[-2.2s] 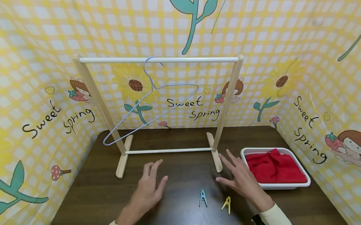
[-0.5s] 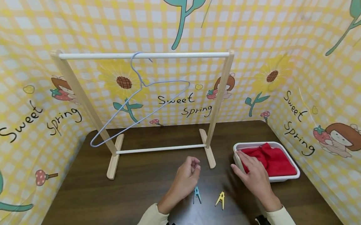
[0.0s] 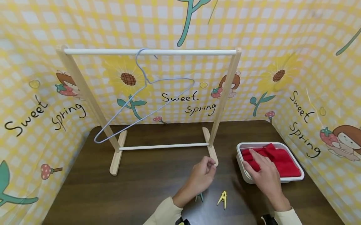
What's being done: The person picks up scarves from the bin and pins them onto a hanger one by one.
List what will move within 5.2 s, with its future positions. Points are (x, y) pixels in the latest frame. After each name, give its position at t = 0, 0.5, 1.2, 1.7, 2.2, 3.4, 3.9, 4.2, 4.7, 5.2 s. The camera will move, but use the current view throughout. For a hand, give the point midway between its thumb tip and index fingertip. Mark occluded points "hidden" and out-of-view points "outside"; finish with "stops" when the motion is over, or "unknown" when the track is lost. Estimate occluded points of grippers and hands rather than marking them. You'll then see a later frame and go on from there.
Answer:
left hand: (209, 164) (220, 166) (228, 165) (230, 163) (232, 162) (233, 157) (235, 157) (237, 157) (238, 162) (237, 161)
right hand: (240, 156) (249, 154) (260, 152) (264, 152) (269, 150) (276, 149) (278, 148) (279, 147) (276, 150) (274, 149)

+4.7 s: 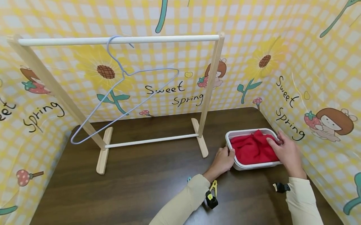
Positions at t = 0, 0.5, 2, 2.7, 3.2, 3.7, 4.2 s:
right hand: (263, 138) (261, 137) (250, 146) (254, 147) (254, 148) (258, 140) (258, 139)

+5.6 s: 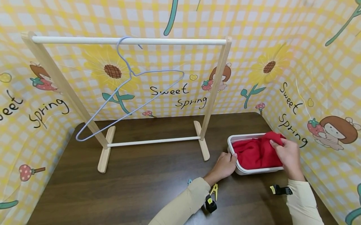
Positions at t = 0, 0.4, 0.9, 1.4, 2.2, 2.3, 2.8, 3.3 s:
red scarf: (258, 152) (259, 151) (260, 150) (262, 148) (264, 145) (265, 144) (267, 141) (268, 136)
right hand: (264, 142) (265, 141) (266, 138) (268, 132) (271, 125) (272, 125) (276, 120) (281, 114)

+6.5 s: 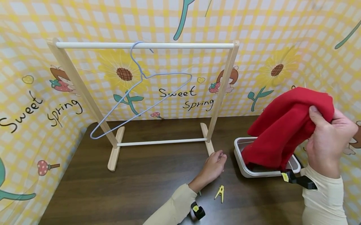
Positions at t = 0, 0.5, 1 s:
right hand: (305, 101) (309, 99) (312, 96)

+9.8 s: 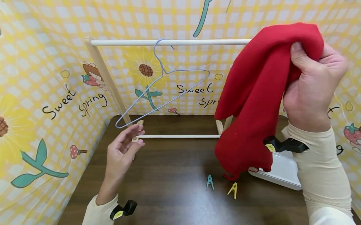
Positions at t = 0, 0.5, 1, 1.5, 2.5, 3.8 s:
red scarf: (259, 97) (253, 96) (245, 95) (237, 98) (232, 103) (230, 111)
left hand: (136, 133) (121, 126) (110, 122) (113, 114) (126, 109) (135, 111)
right hand: (284, 39) (273, 34) (265, 30) (262, 30) (255, 40) (248, 50)

